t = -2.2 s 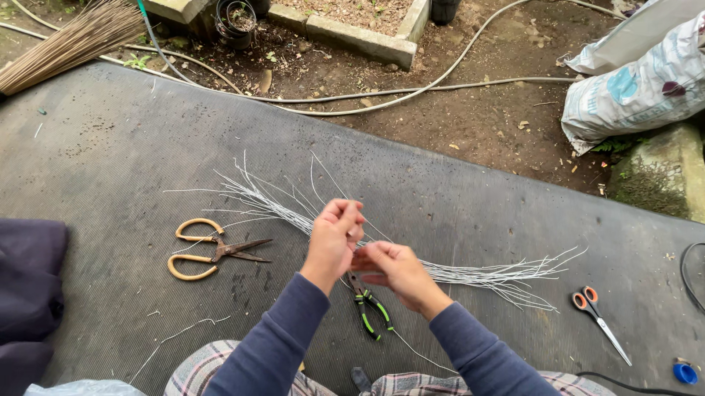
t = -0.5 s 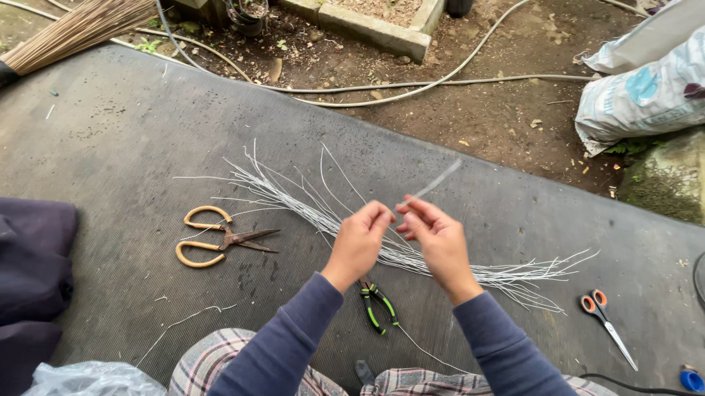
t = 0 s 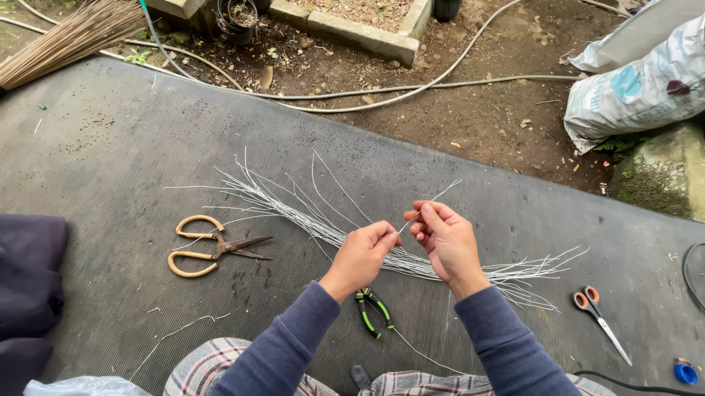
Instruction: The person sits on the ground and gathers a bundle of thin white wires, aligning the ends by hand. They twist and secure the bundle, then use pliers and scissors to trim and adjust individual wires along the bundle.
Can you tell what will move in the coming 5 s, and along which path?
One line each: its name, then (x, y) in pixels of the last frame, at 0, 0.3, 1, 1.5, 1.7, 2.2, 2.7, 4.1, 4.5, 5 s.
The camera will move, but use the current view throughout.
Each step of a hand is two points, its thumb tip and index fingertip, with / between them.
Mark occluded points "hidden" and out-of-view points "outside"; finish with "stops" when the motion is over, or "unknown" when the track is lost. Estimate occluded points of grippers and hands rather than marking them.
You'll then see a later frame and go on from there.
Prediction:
short twisted white wire: (410, 222) (404, 225) (407, 236) (409, 237) (409, 237) (411, 239) (400, 230) (433, 205) (465, 194) (467, 193)
left hand: (394, 234)/(395, 241) (394, 235)/(394, 237) (398, 241)/(394, 244) (398, 243)/(394, 246) (399, 244)/(394, 246) (400, 244)/(395, 247) (393, 233)/(389, 239) (387, 231)/(379, 240) (378, 229)/(381, 237) (377, 233)/(380, 243)
right hand: (427, 209)/(415, 206) (422, 211)/(412, 210) (446, 199)/(432, 199) (450, 196)/(431, 196) (452, 196)/(434, 197) (454, 197)/(438, 200) (422, 208)/(411, 206) (441, 201)/(430, 196) (475, 189)/(461, 188) (478, 185)/(464, 184)

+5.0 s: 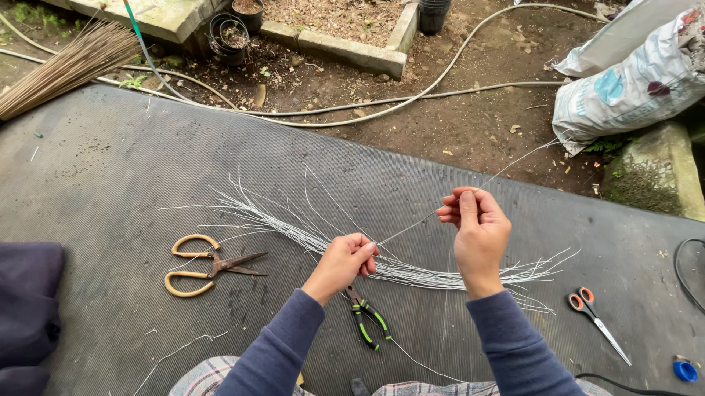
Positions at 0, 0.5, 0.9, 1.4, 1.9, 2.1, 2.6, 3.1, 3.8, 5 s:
short twisted white wire: (457, 201) (453, 200) (439, 202) (383, 236) (347, 211) (341, 214) (326, 208) (345, 212) (339, 222) (336, 229)
left hand: (373, 244)/(376, 254) (373, 241)/(377, 249) (373, 243)/(371, 252) (376, 243)/(381, 240) (359, 224)/(365, 225) (346, 218)/(353, 221) (343, 217)/(350, 222) (352, 226)/(359, 227) (339, 217)/(349, 224) (342, 224)/(343, 228)
right hand: (468, 194)/(454, 193) (445, 201)/(434, 200) (435, 205)/(423, 203) (393, 230)/(387, 230) (375, 262)/(370, 271) (375, 263)/(369, 274) (375, 274)/(371, 281) (377, 293)/(377, 297) (375, 303)/(379, 312) (410, 295)/(411, 263)

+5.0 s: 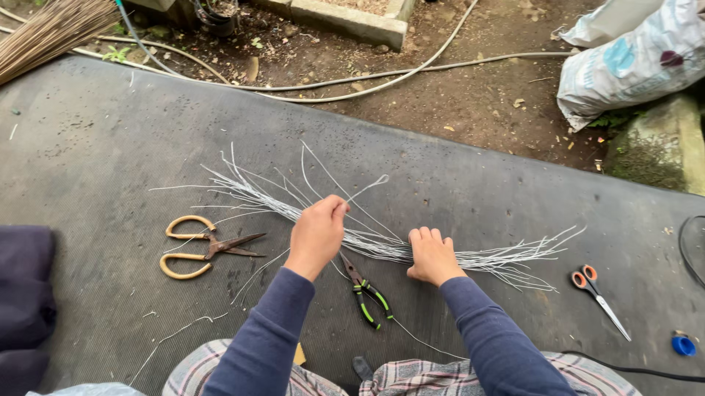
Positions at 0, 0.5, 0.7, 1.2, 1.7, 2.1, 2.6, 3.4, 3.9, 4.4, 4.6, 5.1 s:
bundle of thin white wires: (372, 245) (351, 225) (352, 224) (293, 172) (242, 222) (260, 223) stops
short twisted white wire: (336, 207) (265, 175) (268, 174) (246, 162) (261, 169) (285, 184) (284, 197) (512, 226) (502, 243) stops
long thin white wire: (340, 273) (340, 273) (340, 273) (340, 273) (340, 273) (340, 273) (340, 273) (340, 273) (340, 273) (334, 265) (337, 269) (412, 223)
left hand: (342, 202)/(343, 206) (282, 172)/(292, 175) (288, 173)/(297, 177) (268, 165)/(279, 164) (283, 174)/(294, 174) (307, 178)/(316, 179) (300, 176)/(309, 178) (349, 204)/(340, 196) (344, 203)/(341, 202) (328, 231)/(330, 230) (324, 243)/(324, 236) (318, 246)/(316, 236)
right hand: (411, 273)/(412, 242) (404, 240)/(407, 231) (398, 244)/(414, 242) (362, 200)/(380, 208) (296, 228)/(296, 210) (348, 241)/(330, 247) (377, 249)/(373, 250) (514, 260)/(506, 264) (437, 265)/(459, 260) (406, 305)/(408, 306) (423, 296)/(427, 299) (526, 217)/(526, 213)

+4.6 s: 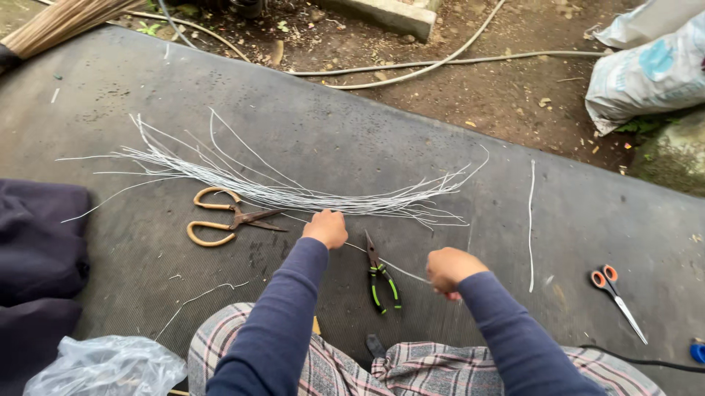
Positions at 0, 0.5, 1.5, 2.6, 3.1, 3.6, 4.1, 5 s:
long thin white wire: (358, 249) (439, 208) (361, 200) (315, 193) (329, 193) (443, 131) (461, 73) (502, 144)
left hand: (343, 226)/(342, 220) (336, 229)/(335, 219) (299, 185)/(305, 171) (283, 197)/(282, 188) (224, 181)/(228, 179) (249, 192)/(250, 192) (221, 154)/(225, 159) (379, 220)/(385, 212)
right hand: (438, 285)/(442, 289) (553, 212)/(553, 208) (479, 201)/(475, 192) (449, 201)/(442, 193) (470, 178)/(467, 170) (524, 142)/(527, 137) (526, 141)/(520, 137) (502, 157)/(493, 144)

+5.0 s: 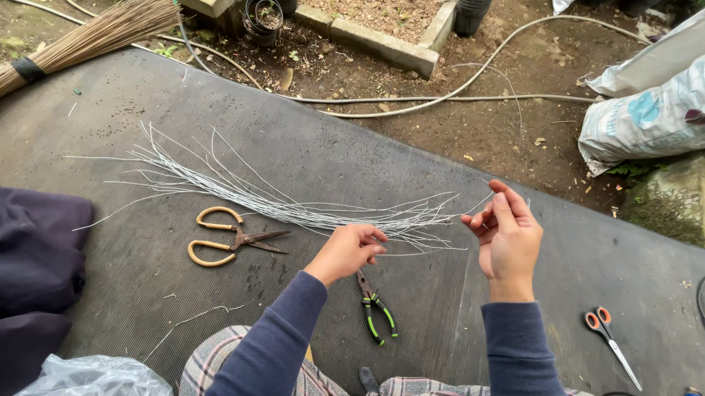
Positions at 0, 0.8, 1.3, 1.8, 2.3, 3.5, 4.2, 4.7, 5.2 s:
long thin white wire: (501, 187) (485, 200) (485, 200) (485, 225) (396, 218) (393, 219) (380, 227) (385, 230) (345, 197)
left hand: (378, 249)/(384, 241) (374, 261)/(382, 253) (381, 269)/(388, 263) (384, 282)/(392, 279) (383, 242)/(389, 243) (389, 243)/(395, 246) (380, 233)/(391, 213) (381, 224)/(386, 219) (360, 202)/(361, 205)
right hand: (500, 196)/(492, 183) (496, 195)/(486, 182) (500, 195)/(489, 182) (514, 196)/(507, 183) (424, 211)/(421, 198) (394, 227)/(396, 218) (389, 232)/(379, 236) (389, 238)/(385, 247) (385, 244)/(386, 244)

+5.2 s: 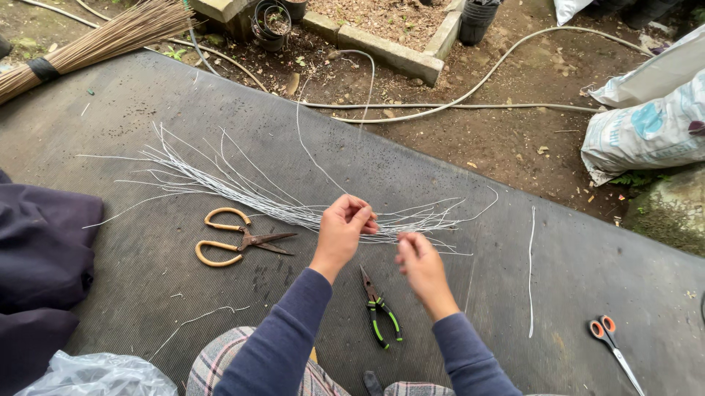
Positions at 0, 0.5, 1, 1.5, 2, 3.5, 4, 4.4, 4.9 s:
long thin white wire: (352, 201) (348, 201) (336, 198) (337, 201) (337, 200) (337, 210) (338, 210) (321, 198) (310, 194)
green and black needle-nose pliers: (376, 305) (378, 298) (376, 255) (377, 257) (378, 257) (385, 260) (382, 260) (381, 254) (379, 254)
left hand: (367, 206)/(368, 210) (353, 197)/(356, 199) (337, 191)/(338, 194) (335, 191)/(337, 195) (334, 191)/(335, 194) (338, 204)/(340, 206) (339, 205)/(343, 206) (331, 192)/(330, 195) (321, 188)/(321, 193)
right hand: (391, 249)/(392, 249) (379, 314)/(386, 307) (382, 292)/(383, 289) (381, 287)/(364, 259) (380, 286)/(363, 263) (372, 288)/(375, 266) (371, 287)/(372, 266) (375, 280)/(375, 269) (380, 279)/(383, 268)

